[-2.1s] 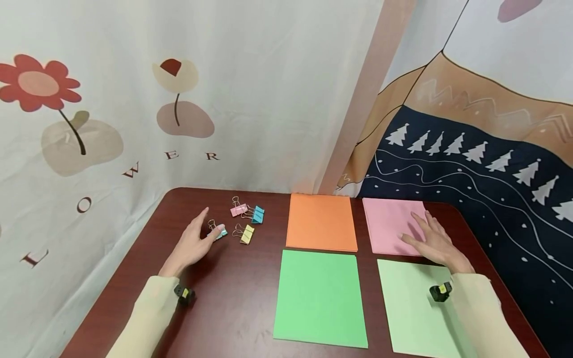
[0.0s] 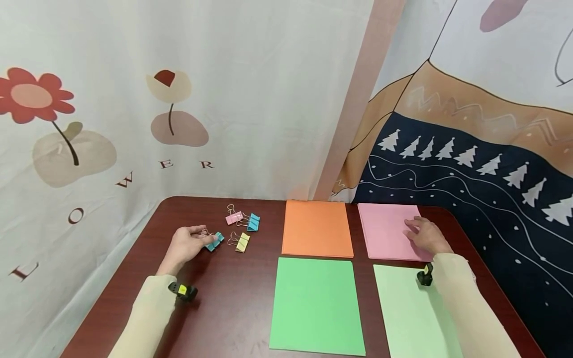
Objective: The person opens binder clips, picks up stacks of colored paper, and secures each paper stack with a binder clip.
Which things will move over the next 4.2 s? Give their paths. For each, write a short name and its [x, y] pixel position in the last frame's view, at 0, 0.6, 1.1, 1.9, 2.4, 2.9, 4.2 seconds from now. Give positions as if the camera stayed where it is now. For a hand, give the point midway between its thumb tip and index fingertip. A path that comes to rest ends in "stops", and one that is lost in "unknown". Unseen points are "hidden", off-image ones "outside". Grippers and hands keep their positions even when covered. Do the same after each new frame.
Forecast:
teal binder clip: [215, 242] [216, 235] [222, 228] [234, 230] [241, 230] [249, 228] [277, 227]
pink paper stack: [393, 232] [393, 232] [393, 232] [395, 231] [397, 230] [403, 227] [387, 226]
left hand: [202, 232] [203, 228] [206, 223] [218, 227] [224, 225] [232, 224] [261, 223]
right hand: [400, 227] [408, 229] [411, 234] [410, 235] [418, 224] [423, 220] [405, 222]

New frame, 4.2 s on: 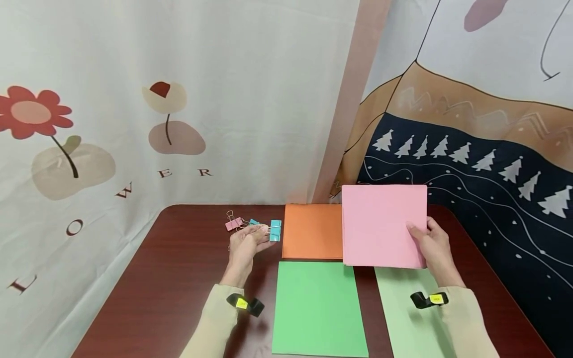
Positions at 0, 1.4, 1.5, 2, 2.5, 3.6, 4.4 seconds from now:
teal binder clip: [275, 231] [296, 237] [296, 237] [298, 238] [298, 238] [335, 231] [359, 227]
pink paper stack: [384, 226] [346, 237] [344, 238] [340, 239] [337, 239] [372, 231] [394, 228]
left hand: [259, 228] [279, 234] [280, 234] [281, 236] [284, 235] [321, 229] [346, 225]
right hand: [403, 221] [367, 230] [365, 230] [360, 232] [356, 234] [392, 222] [411, 219]

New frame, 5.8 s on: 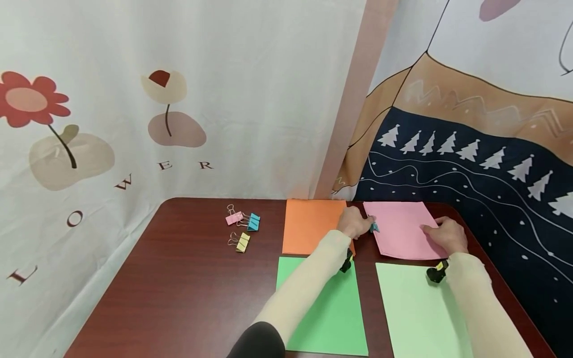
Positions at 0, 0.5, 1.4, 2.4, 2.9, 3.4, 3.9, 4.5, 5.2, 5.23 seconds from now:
pink paper stack: [404, 230] [404, 231] [393, 226] stops
left hand: [363, 225] [362, 224] [340, 203] [264, 211] [235, 226] [227, 234] [229, 238] [227, 236] [234, 237] [234, 236]
right hand: [425, 226] [426, 225] [419, 214] [420, 251] [423, 273] [425, 288] [425, 288] [442, 288] [444, 302] [443, 302]

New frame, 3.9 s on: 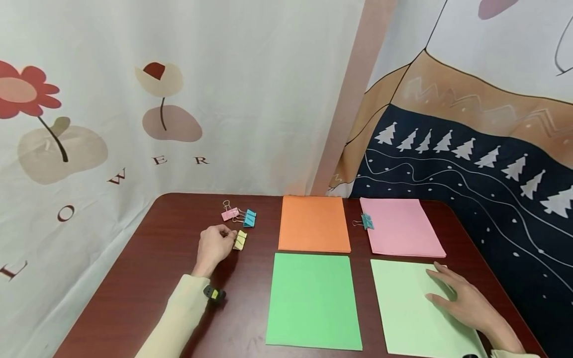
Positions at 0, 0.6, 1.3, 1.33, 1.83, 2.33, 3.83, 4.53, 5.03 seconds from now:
yellow binder clip: [240, 240] [237, 237] [244, 235] [245, 235] [248, 237] [247, 238] [270, 234] [290, 230] [296, 232]
pale green paper stack: [422, 307] [422, 307] [420, 306] [420, 306] [419, 307] hidden [386, 255] [358, 243] [348, 243]
left hand: [225, 234] [223, 232] [230, 233] [230, 233] [233, 234] [233, 237] [254, 232] [275, 227] [280, 228]
right hand: [419, 284] [436, 285] [437, 298] stops

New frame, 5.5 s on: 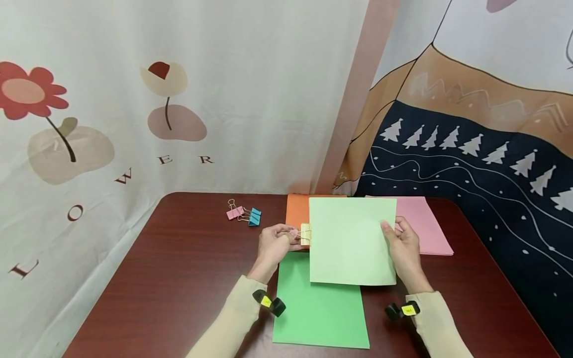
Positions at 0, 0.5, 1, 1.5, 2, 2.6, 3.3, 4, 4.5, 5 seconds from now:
yellow binder clip: [305, 234] [310, 236] [317, 233] [336, 241] [360, 257] [382, 273] [393, 287] stops
pale green paper stack: [353, 241] [351, 243] [356, 242] [377, 249] [406, 268] [432, 285] [442, 298] [441, 308] [436, 312] [436, 312]
left hand: [289, 231] [295, 231] [304, 229] [322, 239] [347, 259] [368, 276] [378, 287] [378, 292] [381, 275] [349, 242]
right hand: [375, 220] [373, 221] [382, 220] [400, 225] [424, 241] [444, 253] [455, 276] unknown

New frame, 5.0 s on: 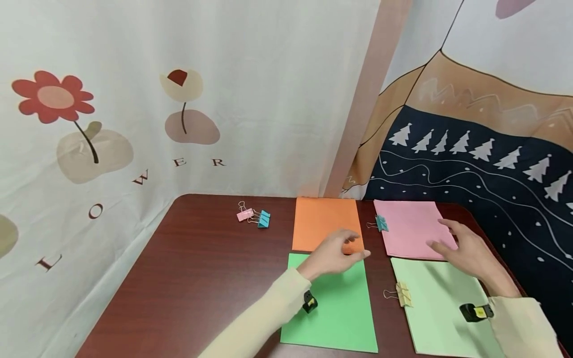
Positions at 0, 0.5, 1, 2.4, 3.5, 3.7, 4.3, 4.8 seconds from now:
left hand: [357, 245] [310, 218] [267, 199] [237, 204] [235, 201] [232, 203] stops
right hand: [427, 231] [394, 215] [363, 212] [332, 225] [342, 218] [342, 222] stops

